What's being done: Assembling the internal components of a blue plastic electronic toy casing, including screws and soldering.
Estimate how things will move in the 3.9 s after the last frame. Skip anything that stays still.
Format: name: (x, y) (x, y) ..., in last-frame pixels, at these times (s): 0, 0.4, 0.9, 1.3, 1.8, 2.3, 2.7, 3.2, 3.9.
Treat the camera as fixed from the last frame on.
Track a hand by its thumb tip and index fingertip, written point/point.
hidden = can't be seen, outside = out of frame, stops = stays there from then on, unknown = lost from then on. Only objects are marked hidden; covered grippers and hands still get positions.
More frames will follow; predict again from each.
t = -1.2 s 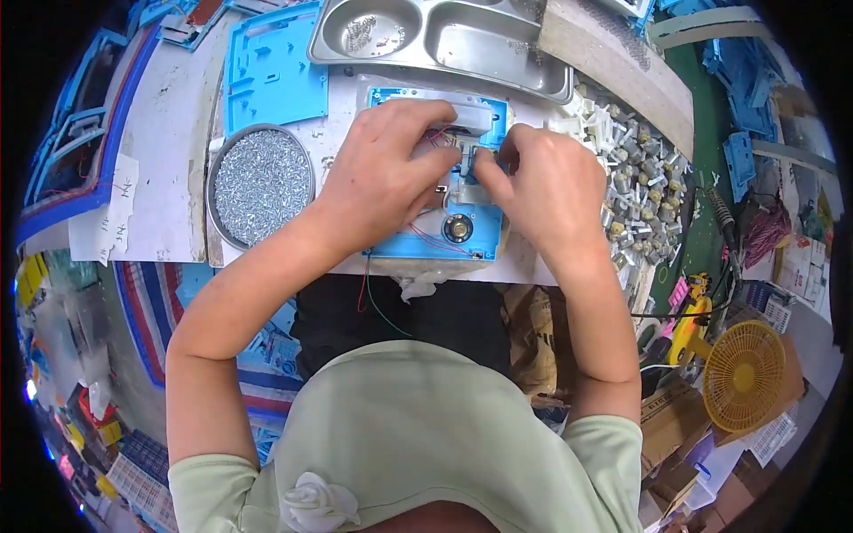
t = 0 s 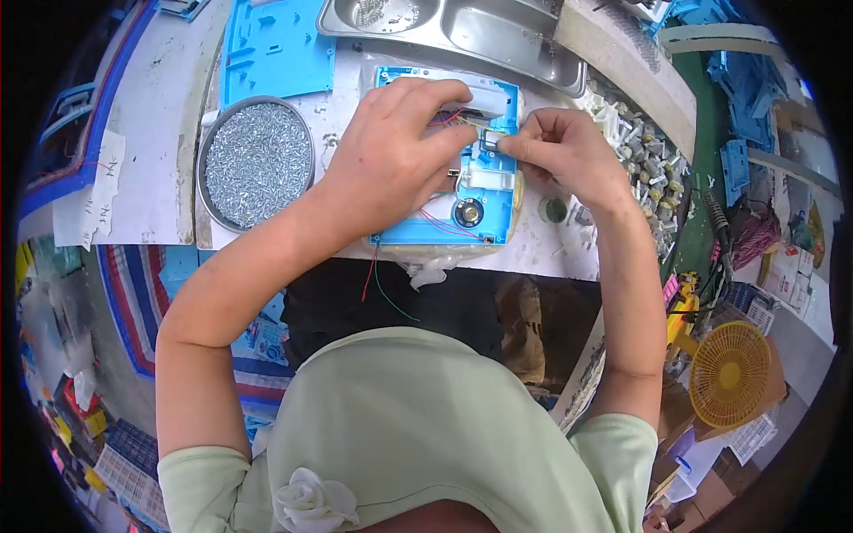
blue plastic casing cover: hidden hidden hidden hidden (740, 124) (450, 25) (463, 151) (446, 156) (434, 153)
left hand: (441, 159)/(471, 136) (435, 164)/(461, 142) (423, 160)/(472, 126) (422, 165)/(464, 134) (447, 143)/(480, 105) (371, 57)/(379, 39) (432, 196)/(394, 93) (406, 199)/(370, 125) (262, 178)/(254, 173)
right hand: (501, 144)/(522, 158) (492, 141)/(513, 139) (503, 128)/(516, 125) (646, 27)/(671, 13) (774, 215)/(776, 163) (581, 134)/(602, 55) (508, 209)/(540, 152) (494, 209)/(507, 155) (509, 177)/(498, 146)

